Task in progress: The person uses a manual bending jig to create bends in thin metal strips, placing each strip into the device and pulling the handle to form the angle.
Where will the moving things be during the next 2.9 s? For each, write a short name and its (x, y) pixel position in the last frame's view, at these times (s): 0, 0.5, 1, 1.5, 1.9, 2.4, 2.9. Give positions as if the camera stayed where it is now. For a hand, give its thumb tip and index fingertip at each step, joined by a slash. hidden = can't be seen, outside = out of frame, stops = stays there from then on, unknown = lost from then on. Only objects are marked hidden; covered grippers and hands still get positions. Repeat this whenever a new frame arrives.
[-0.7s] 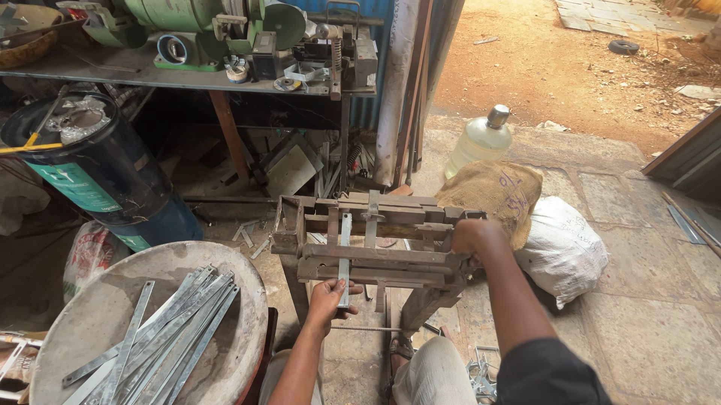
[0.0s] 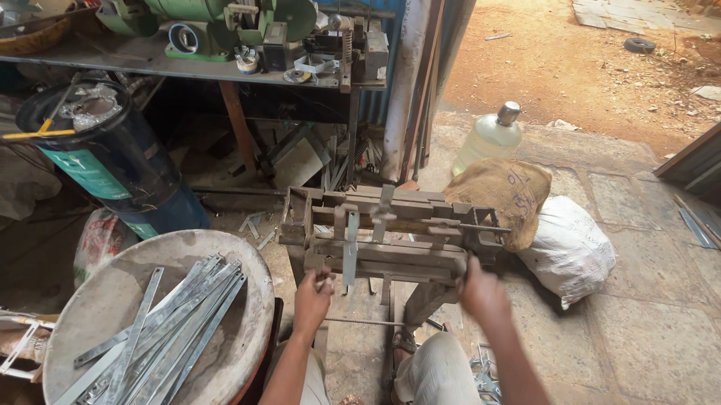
left hand: (330, 281)/(329, 271) (356, 281)/(355, 275) (450, 401)/(457, 404) (391, 357)/(390, 329) (202, 352)/(169, 339) (212, 348)/(190, 347) (226, 338)/(228, 340)
right hand: (460, 279)/(473, 261) (455, 250)/(466, 252) (456, 251)/(465, 251) (454, 247)/(462, 246) (463, 248)/(470, 249) stops

